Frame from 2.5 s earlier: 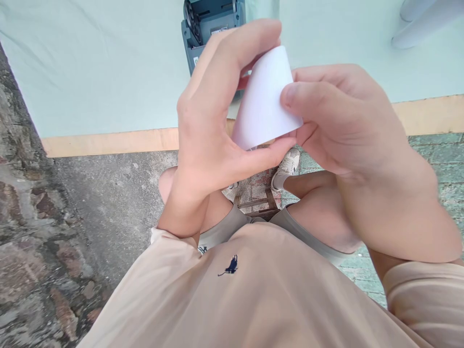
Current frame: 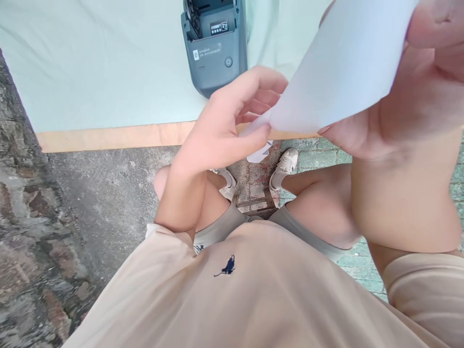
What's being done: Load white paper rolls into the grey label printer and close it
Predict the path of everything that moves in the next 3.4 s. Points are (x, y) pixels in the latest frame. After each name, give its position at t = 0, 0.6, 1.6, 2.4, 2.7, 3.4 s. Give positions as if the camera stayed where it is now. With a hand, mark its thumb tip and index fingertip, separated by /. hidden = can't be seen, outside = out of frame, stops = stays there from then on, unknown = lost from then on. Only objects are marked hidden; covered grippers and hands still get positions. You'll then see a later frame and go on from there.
white paper roll: hidden (374, 73) (341, 63) (298, 96) (294, 111) (262, 131)

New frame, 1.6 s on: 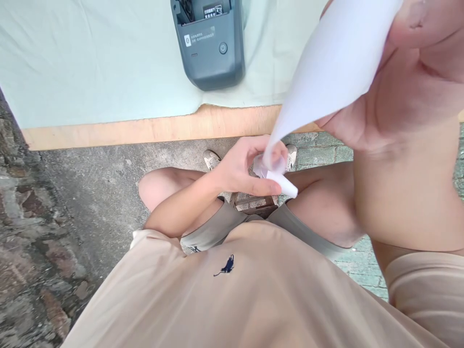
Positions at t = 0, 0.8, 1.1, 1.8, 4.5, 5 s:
white paper roll: (348, 48) (301, 87) (296, 104) (261, 126) (210, 108) (218, 156)
left hand: (274, 199)/(271, 169) (242, 164)/(238, 153) (240, 163)/(237, 142) (271, 148)/(271, 85) unknown

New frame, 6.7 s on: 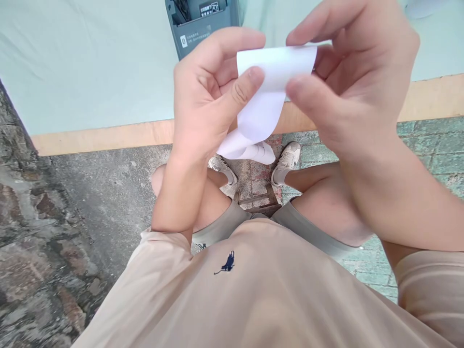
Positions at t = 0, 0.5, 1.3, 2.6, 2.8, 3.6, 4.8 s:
white paper roll: (276, 68) (269, 67) (313, 33) (332, 47) (297, 89) (267, 81) (42, 32)
left hand: (308, 96)/(311, 54) (264, 85)/(279, 26) (267, 102)/(269, 82) (256, 161)/(254, 174) unknown
right hand: (298, 68)/(297, 50) (287, 79)/(297, 56) (320, 71)/(346, 32) (323, 88)/(355, 41) (299, 113)/(314, 84) (276, 96)/(281, 74) (263, 172)/(260, 168)

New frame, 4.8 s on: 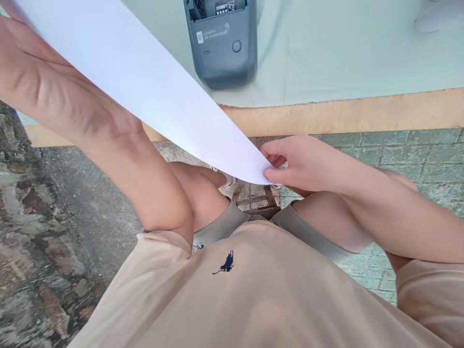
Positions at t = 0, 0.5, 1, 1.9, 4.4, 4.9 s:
white paper roll: (54, 15) (81, 18) (132, 21) (283, 87) (353, 63) (340, 86)
right hand: (269, 173)/(265, 169) (269, 188)/(267, 190) (265, 192)/(275, 183) (277, 113)/(290, 87) (334, 100)/(345, 37) (309, 135)/(315, 94)

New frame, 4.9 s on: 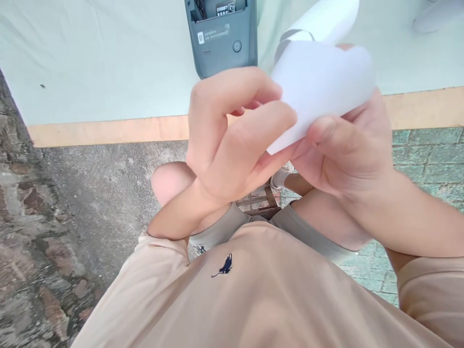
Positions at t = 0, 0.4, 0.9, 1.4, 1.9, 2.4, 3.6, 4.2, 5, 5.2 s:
white paper roll: (337, 82) (271, 79) (280, 100) (274, 91) (274, 88) (270, 92) (268, 93) (269, 92) (273, 91) (271, 87)

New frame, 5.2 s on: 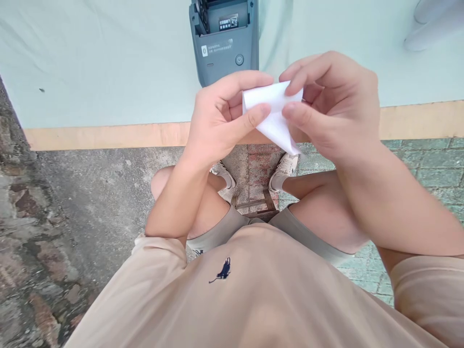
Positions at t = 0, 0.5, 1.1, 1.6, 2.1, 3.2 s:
white paper roll: (273, 100) (259, 82) (275, 92) (271, 100) (255, 102) (254, 95)
left hand: (263, 117)/(272, 86) (251, 89)/(260, 79) (266, 114)/(268, 78) (284, 122)/(283, 72) (277, 114)/(270, 65) (274, 92)/(269, 47)
right hand: (286, 106)/(290, 92) (284, 117)/(292, 82) (309, 108)/(309, 94) (286, 104)/(292, 91) (270, 130)/(287, 112) (267, 138)/(268, 137)

